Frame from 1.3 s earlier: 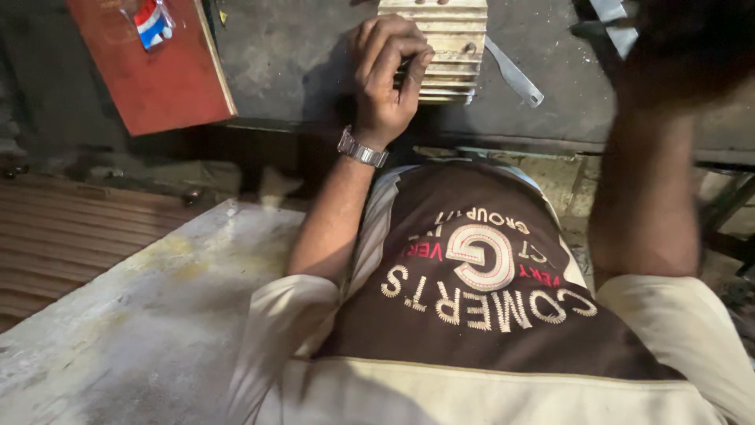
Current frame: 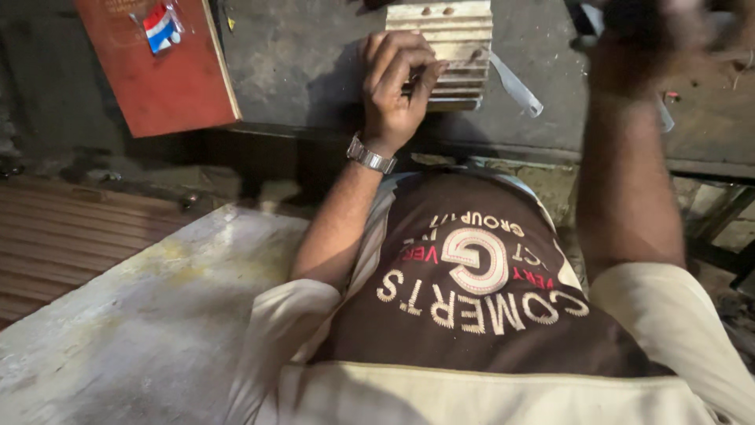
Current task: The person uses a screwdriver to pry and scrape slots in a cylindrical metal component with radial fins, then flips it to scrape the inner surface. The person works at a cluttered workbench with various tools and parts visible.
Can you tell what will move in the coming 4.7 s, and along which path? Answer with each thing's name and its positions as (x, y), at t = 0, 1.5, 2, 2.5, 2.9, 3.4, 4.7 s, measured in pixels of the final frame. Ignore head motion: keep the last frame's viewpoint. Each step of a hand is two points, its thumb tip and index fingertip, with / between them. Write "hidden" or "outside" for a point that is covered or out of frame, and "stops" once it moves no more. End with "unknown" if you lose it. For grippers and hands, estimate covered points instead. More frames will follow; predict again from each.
green-handled screwdriver with yellow collar: hidden (530, 81) (534, 49) (555, 54) (547, 68) (531, 57) (530, 63)
left hand: (442, 62)/(430, 63) (436, 60)/(419, 71) (440, 55)/(428, 57) (438, 68)/(428, 63) (448, 84)/(442, 80) (442, 76)/(437, 71) (439, 56)/(432, 51)

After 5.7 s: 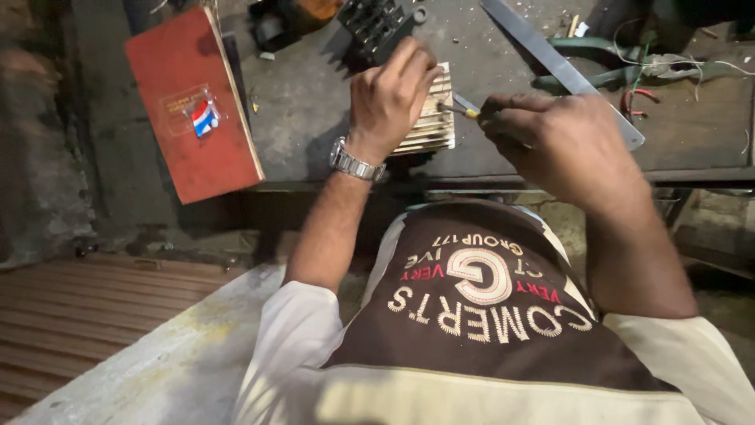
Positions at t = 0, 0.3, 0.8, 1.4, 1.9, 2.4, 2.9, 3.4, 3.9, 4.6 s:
cream finned cylindrical motor housing: (413, 109) (414, 107) (406, 101) (406, 101) (406, 101) (412, 103) (413, 104) (409, 104) (409, 101) (407, 95)
green-handled screwdriver with yellow collar: (480, 117) (550, 127) (544, 108) (550, 147) (507, 149) (513, 107) (521, 47) (533, 70) (541, 86) (520, 114)
left hand: (443, 70)/(430, 65) (413, 66)/(406, 62) (309, 123)/(306, 112) (335, 123)/(342, 115) (462, 148)/(461, 114) (426, 77)/(408, 56) (428, 78)/(410, 60) (430, 87)/(414, 68) (429, 84)/(413, 67) (431, 85)/(414, 61)
right hand: (497, 138)/(491, 129) (581, 135)/(577, 124) (562, 115)/(575, 102) (550, 126)/(547, 116) (488, 159)/(486, 158) outside outside (536, 102)/(529, 122) (542, 98)/(539, 92) (525, 123)/(520, 118)

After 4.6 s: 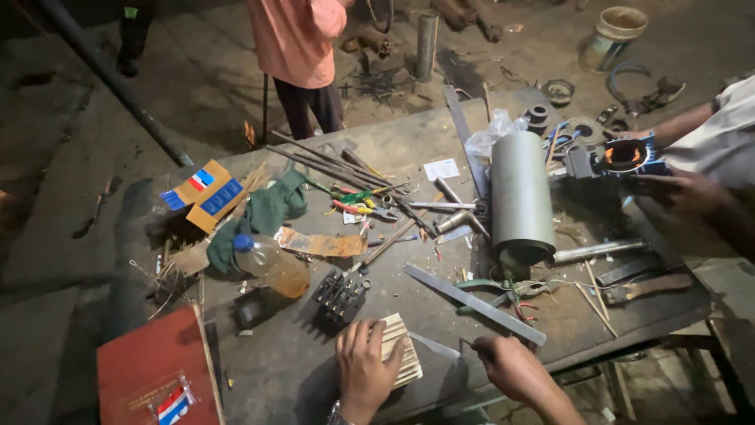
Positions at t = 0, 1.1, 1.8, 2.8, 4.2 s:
cream finned cylindrical motor housing: (386, 353) (408, 349) (402, 348) (387, 353) (388, 357)
green-handled screwdriver with yellow collar: (474, 346) (487, 349) (489, 360) (477, 368) (469, 368)
left hand: (404, 341)/(385, 325) (425, 327)/(399, 321) (440, 335)/(404, 322) (428, 355)/(399, 327) (416, 360)/(392, 328)
right hand: (482, 352)/(475, 349) (503, 361)/(479, 347) (495, 373)/(479, 356) (482, 388)/(476, 369) (467, 404)/(462, 378)

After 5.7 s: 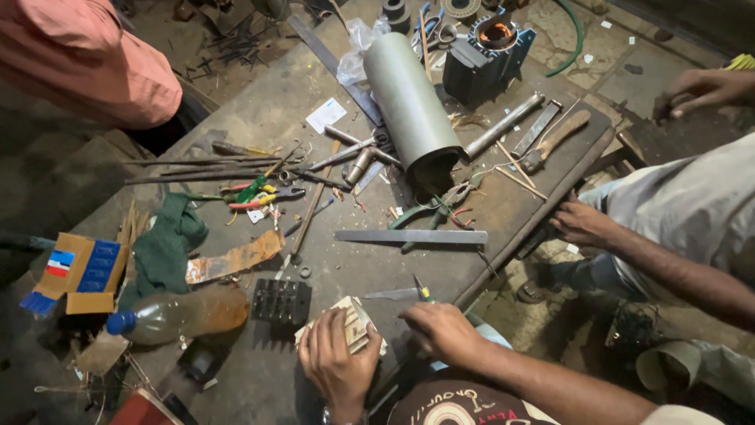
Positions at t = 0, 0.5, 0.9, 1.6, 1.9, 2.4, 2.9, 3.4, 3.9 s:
green-handled screwdriver with yellow collar: (425, 296) (399, 322) stops
left hand: (367, 325)/(341, 310) (372, 333)/(340, 317) (375, 332)/(349, 316) (342, 321)/(337, 315) (334, 313)/(330, 299) (335, 318)/(328, 307) (337, 315)/(328, 307) (335, 314)/(329, 308) (324, 324)/(319, 312)
right hand: (412, 337)/(401, 316) (387, 376)/(376, 348) (386, 368)/(380, 350) (381, 371)/(390, 359) stops

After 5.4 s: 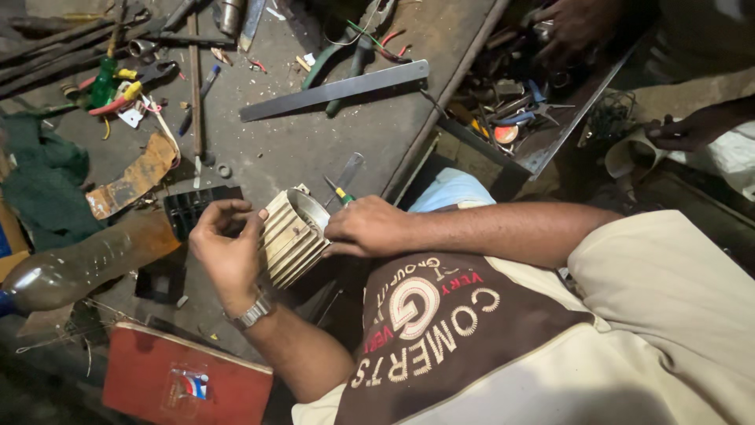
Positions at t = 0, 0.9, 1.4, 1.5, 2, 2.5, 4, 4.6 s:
green-handled screwdriver with yellow collar: (346, 198) (345, 195) (377, 176) (382, 176) (375, 173) (373, 168) (377, 128) (370, 129)
small flat tapered metal blade: (348, 174) (348, 174) (348, 174) (348, 174) (339, 170) (337, 163) (340, 137) (340, 135)
left hand: (264, 212)/(247, 207) (302, 196)/(277, 194) (301, 195)/(282, 196) stops
right hand: (330, 256)/(334, 239) (335, 250)/(343, 235) (372, 209)/(396, 199) (380, 208)/(405, 198) (372, 209)/(386, 202) (372, 205)/(390, 197) (393, 144)/(367, 121) (380, 145)/(371, 123)

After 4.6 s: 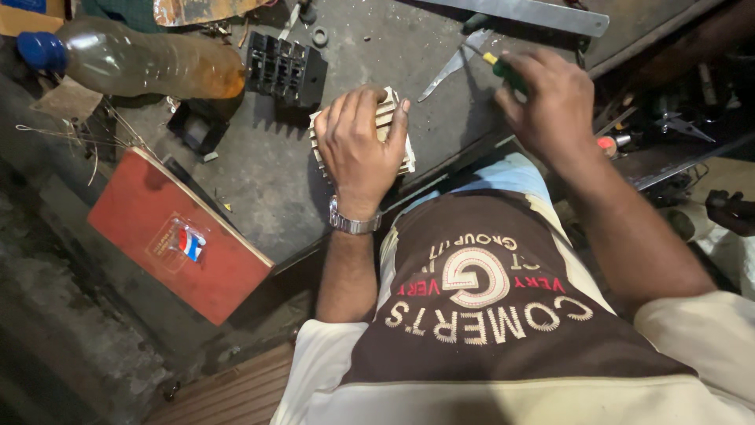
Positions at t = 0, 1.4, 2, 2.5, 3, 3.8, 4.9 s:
green-handled screwdriver with yellow collar: (503, 68) (514, 123) (505, 113) (502, 101) (523, 99) (504, 71) (470, 55)
small flat tapered metal blade: (457, 61) (460, 91) (457, 95) (459, 92) (462, 89) (481, 94) (489, 92)
right hand: (501, 92)/(509, 62) (513, 157)/(512, 120) (498, 144)/(496, 109) (499, 129)/(498, 89) (517, 114)/(513, 82) (532, 89)/(501, 65) (510, 71)/(492, 56)

